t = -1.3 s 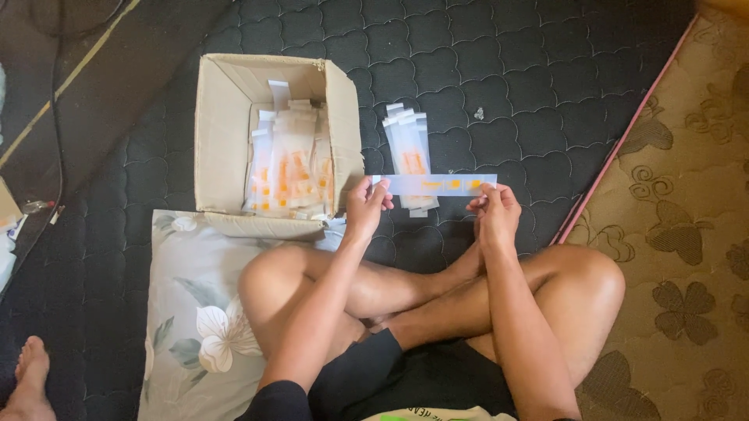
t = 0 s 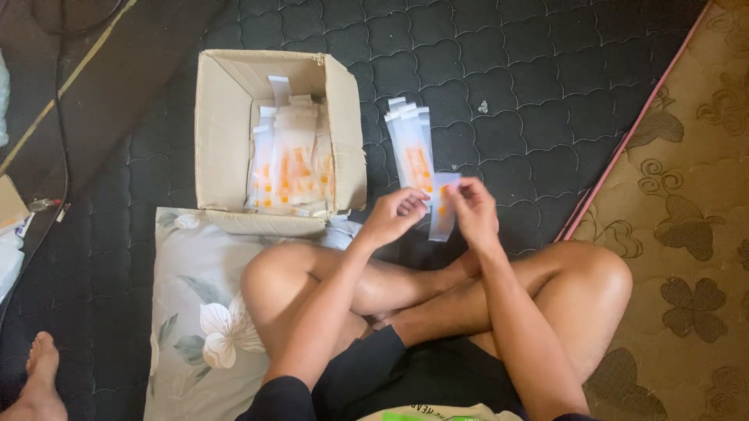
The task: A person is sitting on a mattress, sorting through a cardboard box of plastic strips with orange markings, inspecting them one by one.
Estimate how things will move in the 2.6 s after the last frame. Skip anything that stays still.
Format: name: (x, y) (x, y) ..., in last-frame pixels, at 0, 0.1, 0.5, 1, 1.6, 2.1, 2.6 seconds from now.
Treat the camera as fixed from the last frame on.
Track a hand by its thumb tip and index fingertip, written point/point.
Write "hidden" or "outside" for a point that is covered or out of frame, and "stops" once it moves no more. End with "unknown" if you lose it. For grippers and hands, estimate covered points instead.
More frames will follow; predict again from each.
translucent plastic strip with orange markings: (444, 207) (434, 213) (421, 212) (412, 214) (412, 213) (409, 205) (461, 183)
left hand: (423, 213)/(426, 199) (420, 209)/(421, 197) (407, 166)/(408, 166) (404, 169)/(404, 168) (404, 166)/(403, 167) (393, 162)/(393, 161) (406, 191)/(404, 190)
right hand: (449, 187)/(452, 184) (433, 196)/(437, 191) (419, 219)/(422, 209) (413, 254)/(410, 239) (413, 256)/(408, 236) (416, 245)/(420, 235) (481, 188)/(477, 191)

